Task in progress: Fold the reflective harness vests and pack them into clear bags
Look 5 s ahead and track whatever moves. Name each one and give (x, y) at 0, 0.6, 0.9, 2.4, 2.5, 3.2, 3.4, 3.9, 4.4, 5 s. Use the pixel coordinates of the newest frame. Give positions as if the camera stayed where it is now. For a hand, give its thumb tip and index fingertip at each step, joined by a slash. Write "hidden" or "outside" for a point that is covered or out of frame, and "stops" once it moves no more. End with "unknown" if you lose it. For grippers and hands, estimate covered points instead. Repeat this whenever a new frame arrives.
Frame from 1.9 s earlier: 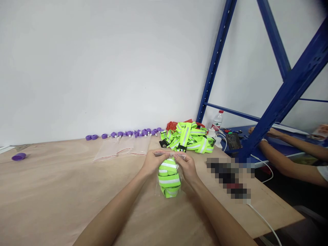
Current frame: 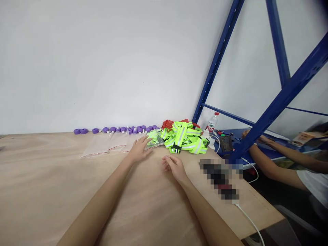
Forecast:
neon reflective harness vest with black buckles: (181, 137) (179, 137) (182, 134) (178, 181) (173, 176) (120, 156) (115, 150) (105, 146) (112, 147) (133, 150)
left hand: (152, 149)/(153, 140) (154, 154)/(155, 145) (152, 151)/(153, 145) (167, 193)/(181, 168) (173, 183)/(176, 168) (143, 122)/(145, 131) (140, 117)/(142, 127) (123, 108)/(125, 123) (121, 109)/(124, 121) (129, 122)/(126, 135)
right hand: (164, 155)/(163, 160) (180, 130)/(187, 127) (183, 123)/(187, 121) (177, 67)/(182, 63) (174, 86)/(177, 81) (153, 138)/(153, 125) (144, 150)/(141, 125) (144, 145)/(134, 132) (149, 134)/(144, 128) (165, 117)/(167, 116)

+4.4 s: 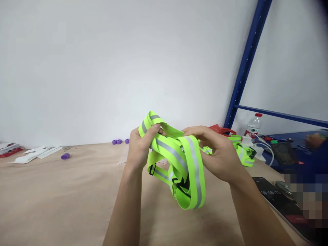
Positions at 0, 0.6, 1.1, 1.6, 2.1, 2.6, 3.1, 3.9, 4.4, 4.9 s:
neon reflective harness vest with black buckles: (175, 161) (186, 162) (184, 146) (174, 148) (155, 159) (160, 163) (168, 177) (168, 169) (180, 170) (182, 175)
left hand: (161, 124)/(163, 134) (166, 133)/(163, 146) (148, 120)/(149, 130) (152, 119)/(153, 121) (143, 121)/(152, 123) (144, 120)/(150, 124) (167, 125)/(166, 116) (161, 130)/(156, 123) (169, 137)/(165, 129) (174, 139)/(172, 137)
right hand: (189, 145)/(183, 140) (204, 127)/(205, 126) (226, 117)/(219, 121) (211, 121)/(208, 123) (163, 173)/(158, 150) (185, 136)/(183, 135) unknown

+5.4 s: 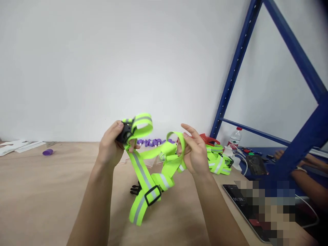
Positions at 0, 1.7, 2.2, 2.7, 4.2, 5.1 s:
neon reflective harness vest with black buckles: (153, 171) (149, 191) (173, 189) (167, 211) (170, 211) (170, 209)
left hand: (126, 123)/(127, 132) (159, 166)/(163, 153) (178, 194)/(180, 180) (181, 216)/(183, 195) (190, 174)/(183, 178) (180, 184)/(181, 170)

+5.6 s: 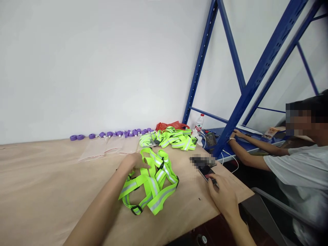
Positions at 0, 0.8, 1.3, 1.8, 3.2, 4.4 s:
neon reflective harness vest with black buckles: (150, 181) (149, 180) (150, 180) (151, 181) (154, 179) (143, 155)
right hand: (209, 180)/(207, 177) (154, 162)/(149, 154) (159, 150)/(157, 143) (160, 146)/(160, 142) (175, 140)/(174, 147) (158, 130)/(159, 130)

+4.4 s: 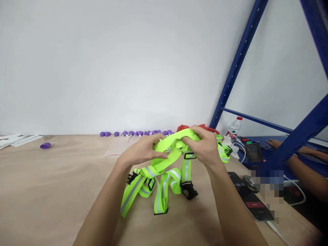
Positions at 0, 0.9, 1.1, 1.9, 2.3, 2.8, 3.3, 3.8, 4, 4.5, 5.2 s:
neon reflective harness vest with black buckles: (163, 164) (170, 158) (170, 158) (123, 156) (148, 175) (149, 180) (141, 180) (146, 168) (143, 169) (148, 171) (154, 194)
left hand: (168, 156)/(168, 144) (163, 143)/(163, 146) (146, 128)/(150, 129) (93, 111)/(79, 113) (142, 128)/(134, 122) (142, 128)/(135, 126) (143, 127)/(136, 126) (124, 115)/(117, 118) (112, 109)/(102, 116) (118, 124)/(116, 122) (151, 138)/(142, 130)
right hand: (183, 136)/(183, 136) (202, 126)/(213, 130) (197, 140)/(204, 141) (195, 144)/(195, 144) (184, 151)/(183, 144) (187, 152)/(180, 152) (146, 194)/(141, 173) (159, 162)/(169, 164) (173, 151)/(169, 150) (182, 142)/(180, 142) (165, 175)/(164, 177)

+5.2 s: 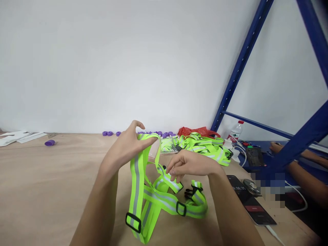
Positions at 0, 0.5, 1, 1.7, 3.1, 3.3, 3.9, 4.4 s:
neon reflective harness vest with black buckles: (156, 191) (169, 181) (180, 175) (195, 155) (187, 156) (182, 161) (177, 169) (173, 173)
left hand: (155, 138)/(146, 131) (164, 131)/(170, 132) (178, 136)/(174, 111) (167, 126)/(166, 121) (118, 109)/(124, 108) (134, 119)/(132, 119) (173, 137)/(172, 151) (176, 134)/(173, 143)
right hand: (167, 174)/(165, 176) (168, 144)/(165, 154) (181, 137)/(174, 129) (221, 139)/(214, 133) (234, 122)/(226, 129) (219, 126)/(209, 135) (182, 139)/(174, 129) (175, 143)/(171, 141)

